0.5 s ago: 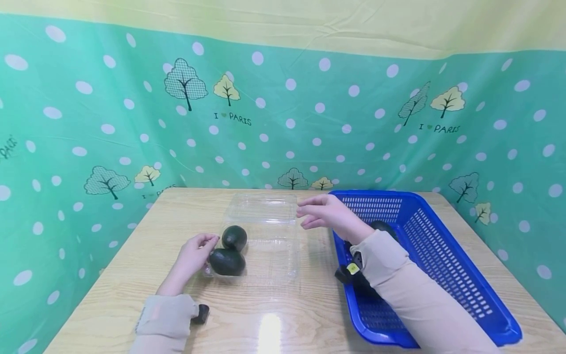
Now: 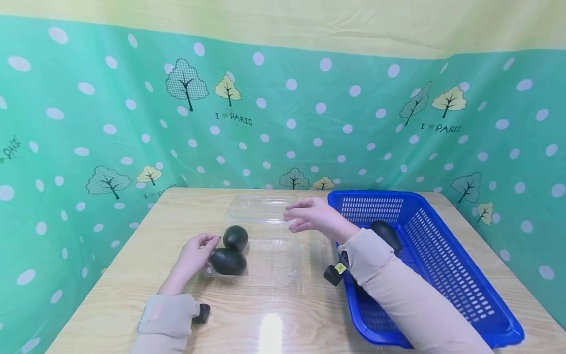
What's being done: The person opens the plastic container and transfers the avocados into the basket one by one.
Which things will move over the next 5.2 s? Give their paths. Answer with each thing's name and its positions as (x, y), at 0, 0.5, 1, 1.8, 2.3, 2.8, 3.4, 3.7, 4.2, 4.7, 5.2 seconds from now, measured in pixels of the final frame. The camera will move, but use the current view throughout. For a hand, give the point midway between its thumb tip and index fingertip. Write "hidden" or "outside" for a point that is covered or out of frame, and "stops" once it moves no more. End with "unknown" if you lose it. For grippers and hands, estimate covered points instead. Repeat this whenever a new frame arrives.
right hand: (282, 212) (269, 216) (257, 220) (246, 225) (237, 231) (235, 231) (229, 232) (226, 233) stops

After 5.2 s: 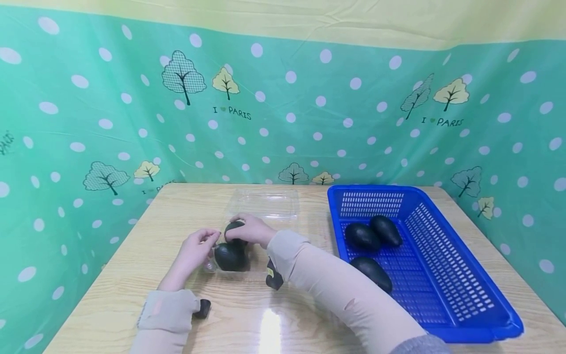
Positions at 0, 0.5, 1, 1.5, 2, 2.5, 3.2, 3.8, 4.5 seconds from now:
dark green avocado: (236, 233) (237, 232) (237, 227) (242, 221) (251, 218) (262, 214) (277, 210) (290, 205) (311, 198)
right hand: (223, 231) (224, 229) (226, 223) (234, 214) (243, 210) (257, 205) (273, 201) (287, 196) (310, 188)

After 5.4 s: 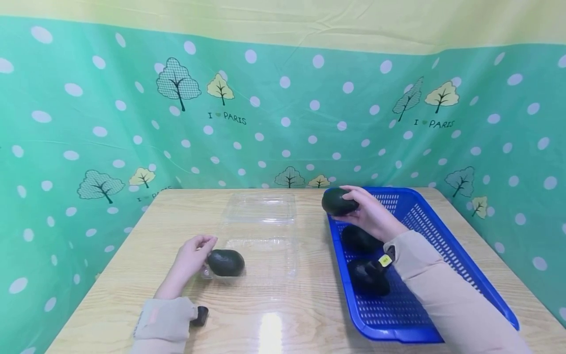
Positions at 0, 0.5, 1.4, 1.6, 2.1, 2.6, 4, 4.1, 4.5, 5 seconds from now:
dark green avocado: (340, 202) (354, 205) (371, 213) (375, 216) (384, 226) (387, 233) (395, 252) stops
right hand: (339, 192) (354, 195) (370, 204) (374, 207) (385, 217) (390, 228) (383, 257) (384, 258) stops

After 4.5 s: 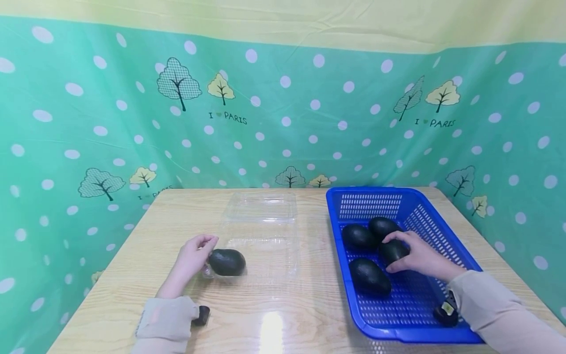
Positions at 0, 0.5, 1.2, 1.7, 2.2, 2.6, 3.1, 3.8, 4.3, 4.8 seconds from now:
right hand: (384, 259) (384, 261) (383, 259) (384, 253) (381, 245) (373, 233) (364, 218) (345, 207) (333, 203) (319, 201)

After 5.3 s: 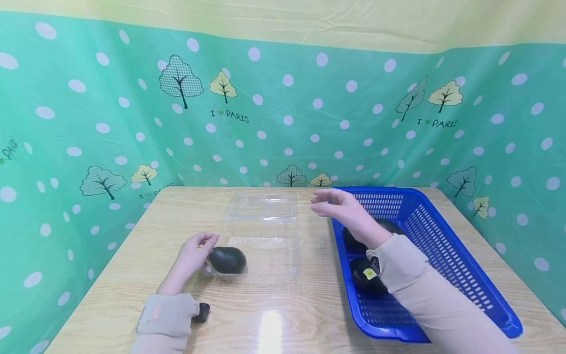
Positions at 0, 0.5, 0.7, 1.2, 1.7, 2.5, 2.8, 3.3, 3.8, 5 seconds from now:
right hand: (310, 200) (299, 204) (293, 204) (278, 209) (266, 214) (249, 226) (243, 230) (235, 239) (228, 248) (222, 261)

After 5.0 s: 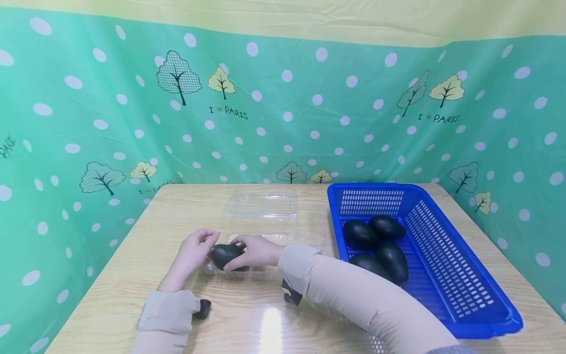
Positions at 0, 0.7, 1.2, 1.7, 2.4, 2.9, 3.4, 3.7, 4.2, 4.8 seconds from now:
dark green avocado: (229, 257) (232, 248) (234, 236) (238, 231) (248, 225) (252, 229) (256, 230) (262, 229) (271, 227) (287, 223)
right hand: (222, 259) (225, 248) (227, 234) (231, 229) (241, 224) (246, 226) (250, 229) (255, 228) (265, 225) (281, 220)

